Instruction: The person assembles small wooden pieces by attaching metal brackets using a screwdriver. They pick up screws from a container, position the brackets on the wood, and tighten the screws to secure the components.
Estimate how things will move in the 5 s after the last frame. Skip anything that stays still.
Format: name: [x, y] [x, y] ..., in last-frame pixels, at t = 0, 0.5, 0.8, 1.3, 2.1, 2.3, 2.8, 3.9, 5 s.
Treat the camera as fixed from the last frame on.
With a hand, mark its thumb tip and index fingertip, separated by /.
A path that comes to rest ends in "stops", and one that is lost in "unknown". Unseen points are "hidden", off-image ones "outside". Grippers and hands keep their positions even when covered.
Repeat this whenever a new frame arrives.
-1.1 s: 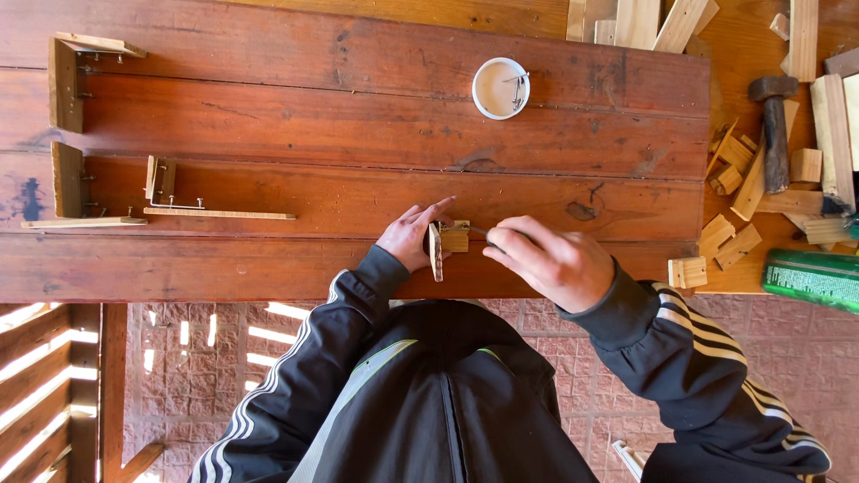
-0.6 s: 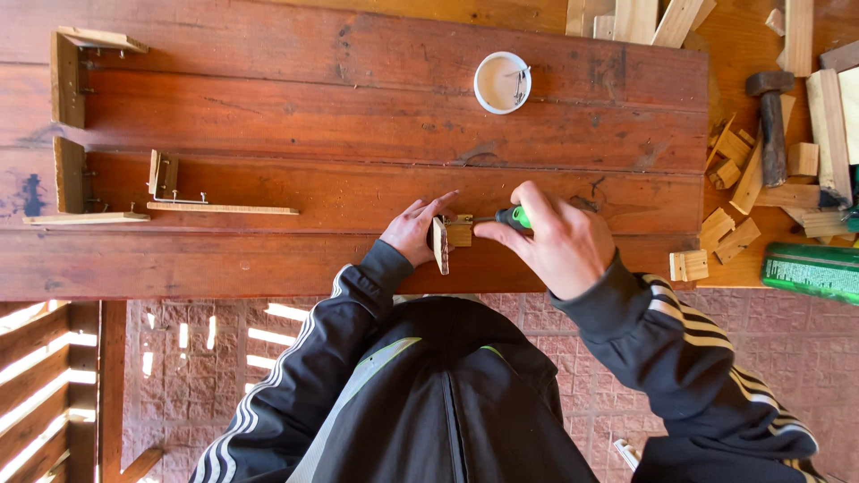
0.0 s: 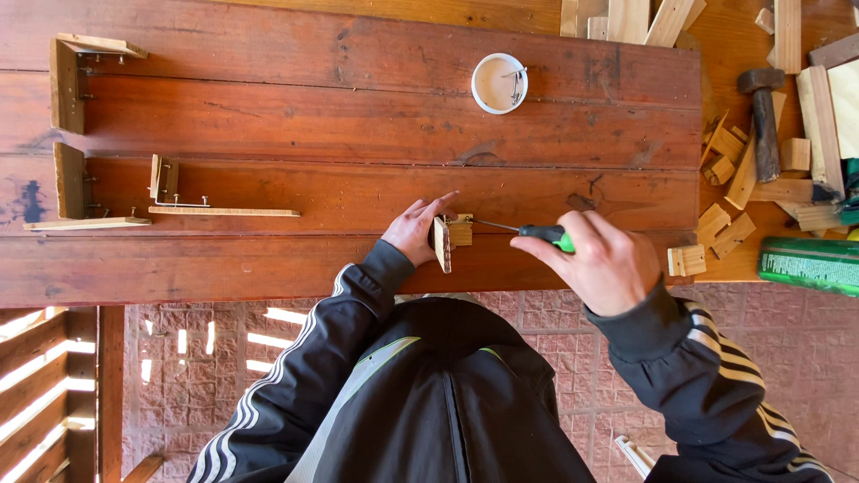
green and black screwdriver: [525, 231] [518, 235] [523, 239] [510, 235] [512, 236] [513, 233] [504, 233] [612, 187] [587, 183]
L-shaped wooden assembly with metal bracket: [448, 237] [448, 238] [448, 238] [449, 238] [451, 240] [452, 241] [454, 242] [453, 241] [403, 216]
left hand: [454, 252]/[458, 195] [454, 251]/[458, 194] [455, 251]/[458, 194] [453, 251]/[457, 196] [452, 256]/[456, 205] [453, 256]/[459, 206] [454, 256]/[451, 208] [453, 252]/[458, 187] [444, 248]/[406, 185]
right hand: [520, 246]/[564, 231] [552, 257]/[526, 244] [542, 269]/[549, 241] [528, 263]/[507, 237] [531, 261]/[513, 235] [528, 256]/[516, 225] [506, 255]/[499, 232] [621, 210]/[640, 202] [439, 235]/[438, 228]

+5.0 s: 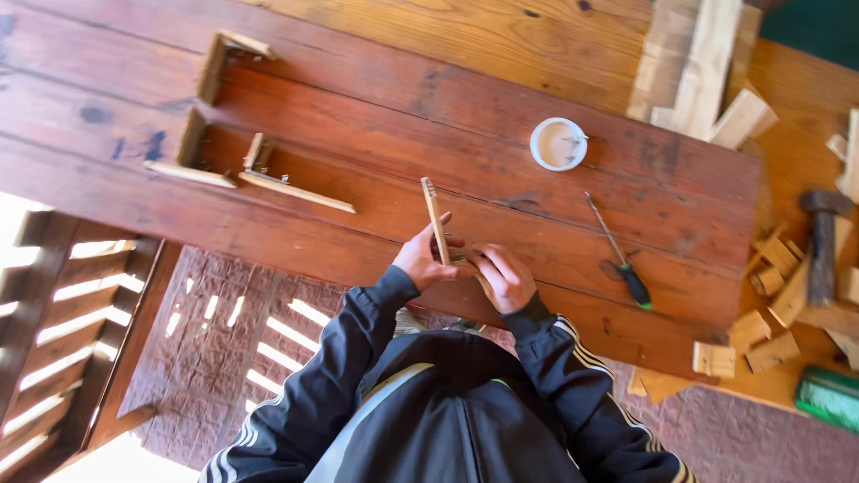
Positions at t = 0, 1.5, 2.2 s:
L-shaped wooden assembly with metal bracket: [440, 237] [322, 91] [312, 98]
left hand: [469, 277]/[450, 214] [335, 111]/[317, 120] [415, 278]/[415, 247]
right hand: [467, 264]/[468, 257] [337, 150]/[339, 123] [498, 277]/[511, 253]

